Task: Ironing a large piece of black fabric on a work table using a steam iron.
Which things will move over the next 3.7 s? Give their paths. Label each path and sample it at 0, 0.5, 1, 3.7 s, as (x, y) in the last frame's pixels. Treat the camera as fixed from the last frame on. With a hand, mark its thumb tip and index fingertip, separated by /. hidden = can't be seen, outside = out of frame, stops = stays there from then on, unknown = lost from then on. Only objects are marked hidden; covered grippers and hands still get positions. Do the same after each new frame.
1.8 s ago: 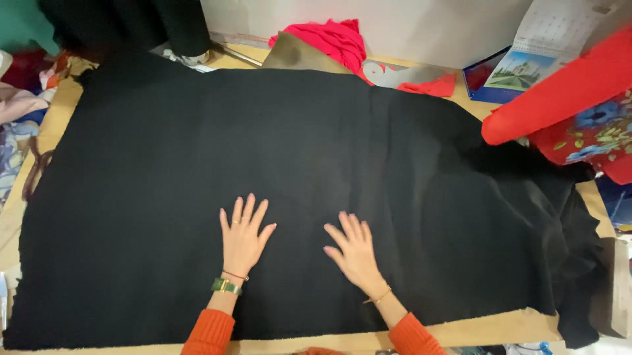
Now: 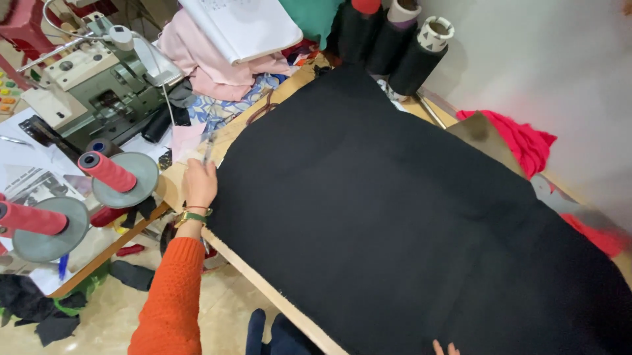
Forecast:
silver pen: (208, 151) (227, 161) (237, 162) hidden
brown-handled scissors: (262, 109) (262, 109) (262, 109) (221, 315)
left hand: (210, 162)/(200, 167) (227, 172)/(212, 169) (244, 165)/(232, 171) (172, 332)/(148, 333)

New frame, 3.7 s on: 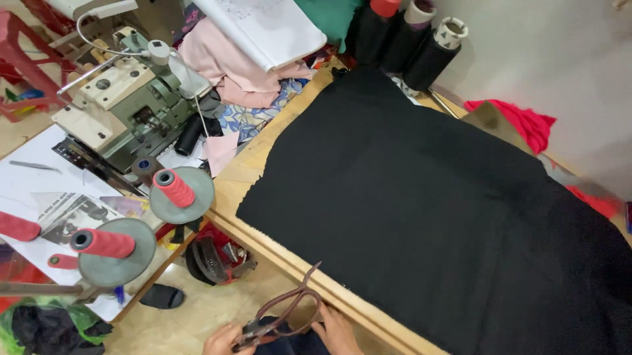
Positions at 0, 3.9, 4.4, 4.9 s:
right hand: (314, 321)/(319, 296) outside outside unknown

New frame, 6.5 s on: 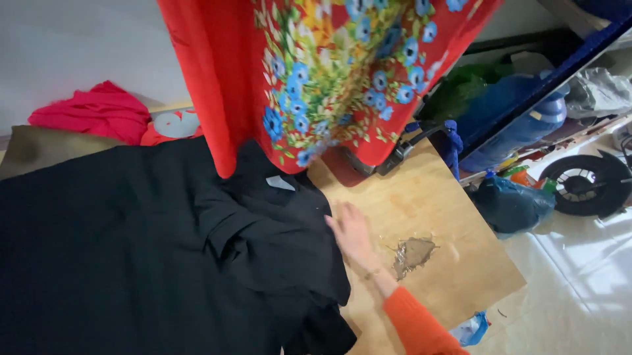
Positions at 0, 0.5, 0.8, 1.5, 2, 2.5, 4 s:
steam iron: (390, 159) (369, 160) (368, 153) (473, 275) (505, 319) (520, 293) (476, 277)
reddish iron rest pad: (345, 168) (345, 168) (345, 171) (357, 181) (394, 193) (466, 278) (453, 290)
right hand: (325, 215)/(338, 204) (370, 151)/(375, 129) (371, 151)/(376, 134) (490, 285)/(502, 280) (524, 316)/(531, 312) (519, 268)/(537, 265) (455, 286)/(475, 260)

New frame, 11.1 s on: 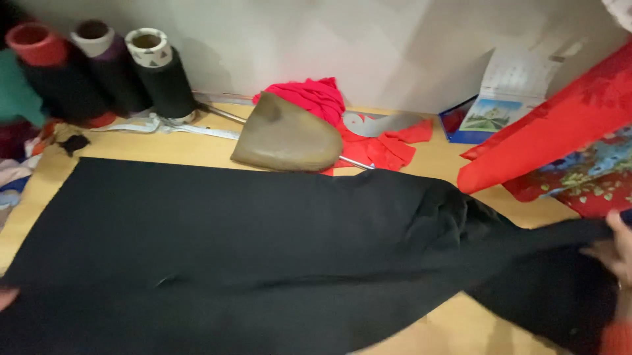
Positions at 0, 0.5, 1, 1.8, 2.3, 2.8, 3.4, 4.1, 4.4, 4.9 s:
large black fabric: hidden hidden (296, 237) (297, 258) (290, 244) stops
olive pressing cushion: (284, 138) (284, 138) (284, 138) (284, 138) (284, 138) (284, 138) (279, 133) (262, 107) (248, 78) (253, 81)

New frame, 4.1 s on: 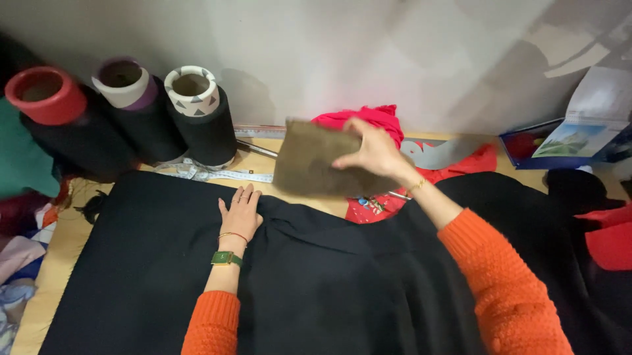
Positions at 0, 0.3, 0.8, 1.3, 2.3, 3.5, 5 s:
large black fabric: (336, 281) (336, 281) (336, 281) (333, 285) (321, 288) (309, 262) (375, 312)
olive pressing cushion: (326, 161) (300, 120) (302, 120) (306, 114) stops
metal rod: (260, 150) (260, 150) (260, 150) (260, 150) (349, 156) (269, 153) (269, 153)
red floral fabric scrap: (395, 197) (395, 197) (395, 197) (395, 197) (423, 169) (482, 152) (482, 152)
left hand: (255, 215)/(260, 193) (254, 216)/(260, 194) (253, 215)/(256, 192) (202, 205)/(203, 195) (179, 251)/(173, 241) (145, 201)/(133, 185) outside
right hand: (336, 167)/(343, 133) (320, 115)/(329, 87) (348, 151)/(357, 129) (464, 223)/(458, 218) (376, 172)/(388, 166) (439, 171)/(448, 153) outside

